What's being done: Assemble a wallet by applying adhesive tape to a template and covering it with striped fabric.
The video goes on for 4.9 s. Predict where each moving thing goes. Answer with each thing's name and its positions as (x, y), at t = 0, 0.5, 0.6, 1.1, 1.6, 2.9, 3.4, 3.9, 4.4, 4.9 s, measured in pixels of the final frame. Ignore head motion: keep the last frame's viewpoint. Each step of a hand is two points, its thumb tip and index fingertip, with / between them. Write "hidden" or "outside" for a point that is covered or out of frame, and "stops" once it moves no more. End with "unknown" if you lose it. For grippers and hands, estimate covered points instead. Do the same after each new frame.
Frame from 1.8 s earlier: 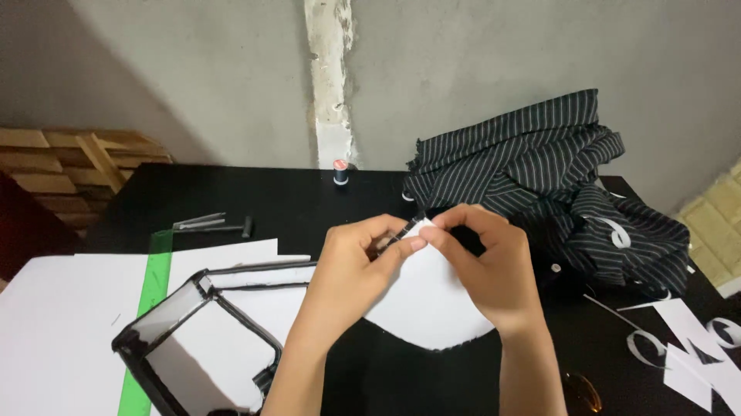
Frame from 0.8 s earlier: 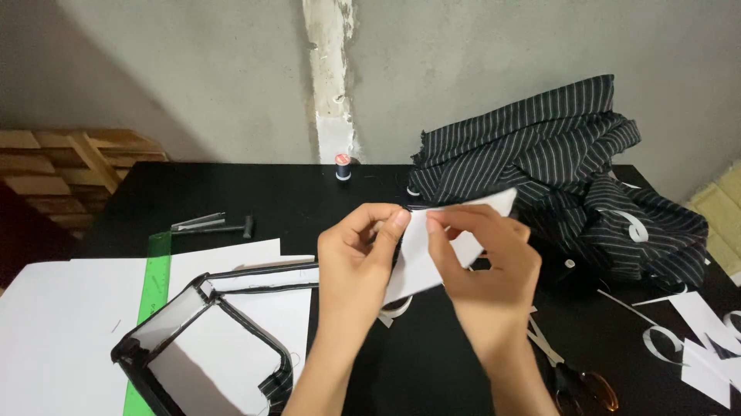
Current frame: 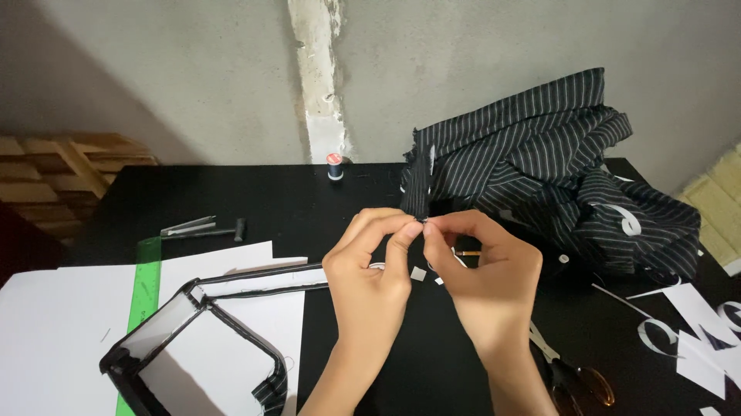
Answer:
white paper template backed with striped fabric: (417, 208) (418, 217) (421, 207) (417, 232) (424, 261) (418, 238) (418, 222) (427, 245) (431, 239) (416, 248)
left hand: (408, 225)/(421, 232) (402, 221)/(413, 227) (406, 222)/(419, 229) (408, 220)/(417, 225) (415, 224)/(421, 234) (415, 222)/(412, 210) (420, 227)/(418, 219) (427, 232)/(429, 216) (426, 231)/(425, 215) (359, 210)/(353, 196)
right hand: (432, 228)/(427, 232) (425, 224)/(422, 226) (429, 225)/(428, 233) (425, 223)/(424, 231) (428, 228)/(432, 230) (436, 218)/(433, 214) (440, 221)/(438, 214) (447, 220)/(442, 220) (451, 222)/(446, 220) (569, 201)/(553, 212)

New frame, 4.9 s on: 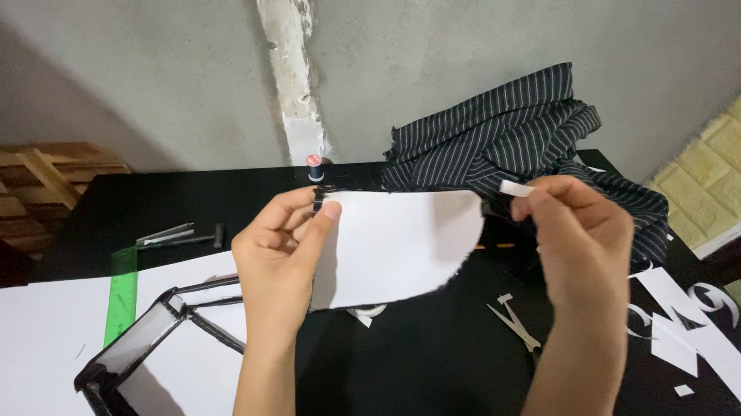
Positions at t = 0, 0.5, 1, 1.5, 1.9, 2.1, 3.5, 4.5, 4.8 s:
white paper template backed with striped fabric: (391, 246) (371, 245) (402, 268) (412, 251) (412, 224) (408, 219) (406, 244) (406, 241) (405, 233)
small white tape backing strip: (516, 188) (483, 358) stops
left hand: (332, 211)/(326, 197) (328, 209)/(318, 193) (357, 222)/(360, 203) (383, 224)/(367, 251) (392, 225)/(386, 190) (396, 226)/(392, 194) (396, 234)/(396, 209) (395, 231)/(397, 218) (396, 233)/(403, 222)
right hand: (536, 193)/(522, 205) (580, 191)/(577, 192) (438, 235)/(433, 194) (438, 200)/(438, 200) (417, 216)/(414, 216) (419, 217)/(414, 215) (421, 224)/(419, 228) (415, 219)/(417, 220) (416, 224)/(417, 221)

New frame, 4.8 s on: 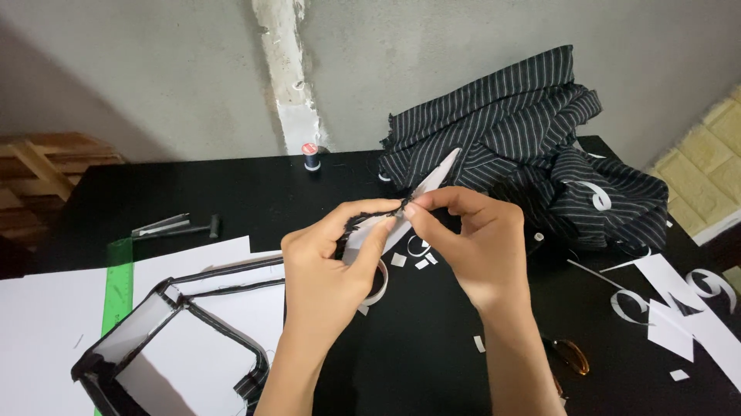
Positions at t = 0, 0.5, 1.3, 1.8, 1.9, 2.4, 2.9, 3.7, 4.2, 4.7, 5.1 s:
white paper template backed with striped fabric: (399, 220) (387, 228) (377, 282) (380, 296) (384, 295) (404, 272) (384, 261) (411, 271) (405, 240) (398, 229) (394, 213)
left hand: (390, 219)/(396, 208) (382, 211)/(384, 196) (369, 223)/(375, 211) (382, 232)/(387, 220) (381, 229)/(385, 219) (347, 213)/(348, 197) (343, 212)/(343, 193) (400, 247)/(395, 218) (385, 223)/(374, 248) (391, 216)/(401, 194) (379, 220)/(375, 165)
right hand: (410, 210)/(412, 207) (414, 199)/(410, 196) (401, 217)/(391, 233) (425, 216)/(405, 249) (425, 219)/(406, 251) (472, 186)/(468, 199) (560, 194)/(544, 192) (455, 227)/(454, 230) (428, 203)/(420, 199) (424, 200)/(414, 197) (418, 204)/(412, 198)

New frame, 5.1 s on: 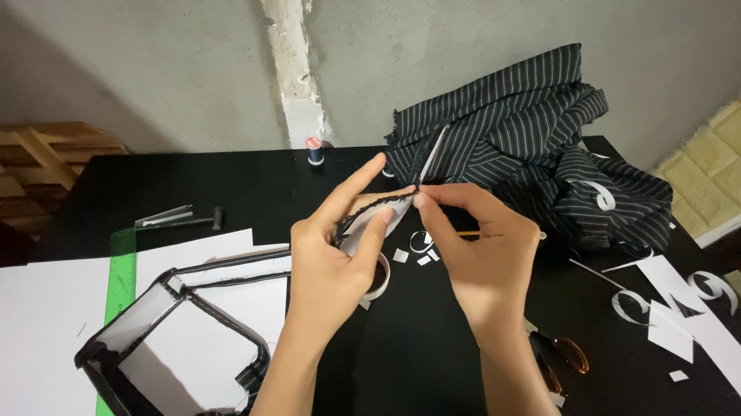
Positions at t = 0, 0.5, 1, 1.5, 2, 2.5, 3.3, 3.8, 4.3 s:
white paper template backed with striped fabric: (401, 206) (401, 213) (395, 213) (401, 234) (346, 217) (365, 232) (389, 260) (405, 276) (401, 221)
small white tape backing strip: hidden hidden hidden hidden (591, 189) (579, 218) (549, 290) stops
left hand: (386, 213)/(383, 157) (394, 219)/(401, 179) (386, 214)/(387, 167) (397, 213)/(397, 176) (327, 198)/(336, 171) (343, 207)/(348, 180) (367, 233)/(378, 207) (380, 266)/(374, 211) (378, 220)/(382, 210)
right hand: (425, 198)/(419, 192) (429, 201)/(422, 200) (421, 201)/(419, 197) (433, 197)/(428, 196) (600, 200)/(582, 208) (624, 206)/(579, 206) (528, 189)/(516, 152) (437, 245)/(436, 245) (391, 218)/(393, 214)

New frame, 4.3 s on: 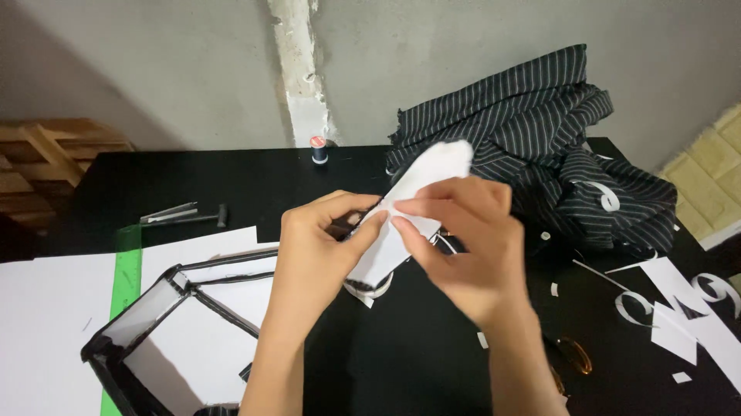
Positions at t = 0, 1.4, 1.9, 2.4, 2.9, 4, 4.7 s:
white paper template backed with striped fabric: (405, 217) (399, 213) (393, 213) (396, 223) (393, 224) (420, 271) (441, 268)
left hand: (382, 216)/(387, 207) (390, 214)/(395, 208) (389, 217)/(392, 217) (387, 222)/(390, 217) (387, 224)/(390, 219) (393, 248)/(401, 241) (402, 242)/(396, 246)
right hand: (396, 215)/(398, 211) (405, 204)/(402, 209) (404, 206)/(404, 216) (404, 211)/(399, 213) (403, 213)/(402, 219) (539, 172)/(525, 159) (467, 235)/(464, 194)

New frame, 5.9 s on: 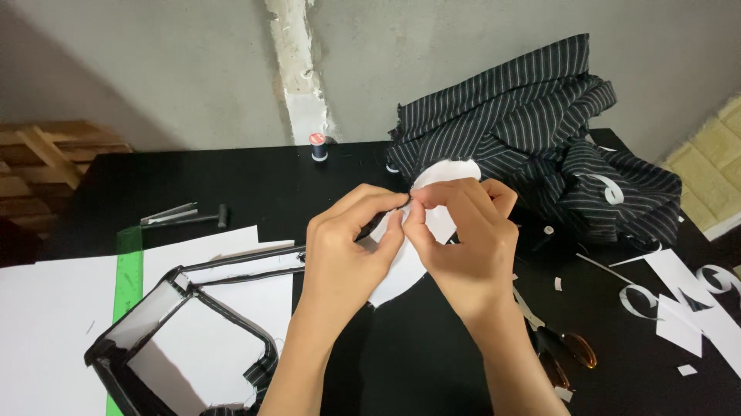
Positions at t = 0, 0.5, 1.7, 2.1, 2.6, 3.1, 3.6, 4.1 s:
white paper template backed with striped fabric: (412, 233) (419, 231) (413, 257) (418, 259) (413, 252) (418, 262) (438, 273) (430, 269)
small white tape backing strip: hidden hidden hidden hidden (634, 217) (617, 248) hidden hidden
left hand: (397, 212)/(408, 204) (401, 214)/(410, 197) (399, 226)/(408, 214) (403, 226)/(411, 212) (383, 226)/(388, 207) (394, 236)/(403, 219) (409, 244)/(418, 228) (405, 224)/(409, 221)
right hand: (421, 199)/(419, 204) (416, 203)/(421, 201) (419, 208)/(419, 213) (447, 200)/(445, 199) (677, 228)/(640, 229) (680, 205)/(680, 200) (472, 223)/(472, 225) (446, 227)/(450, 200)

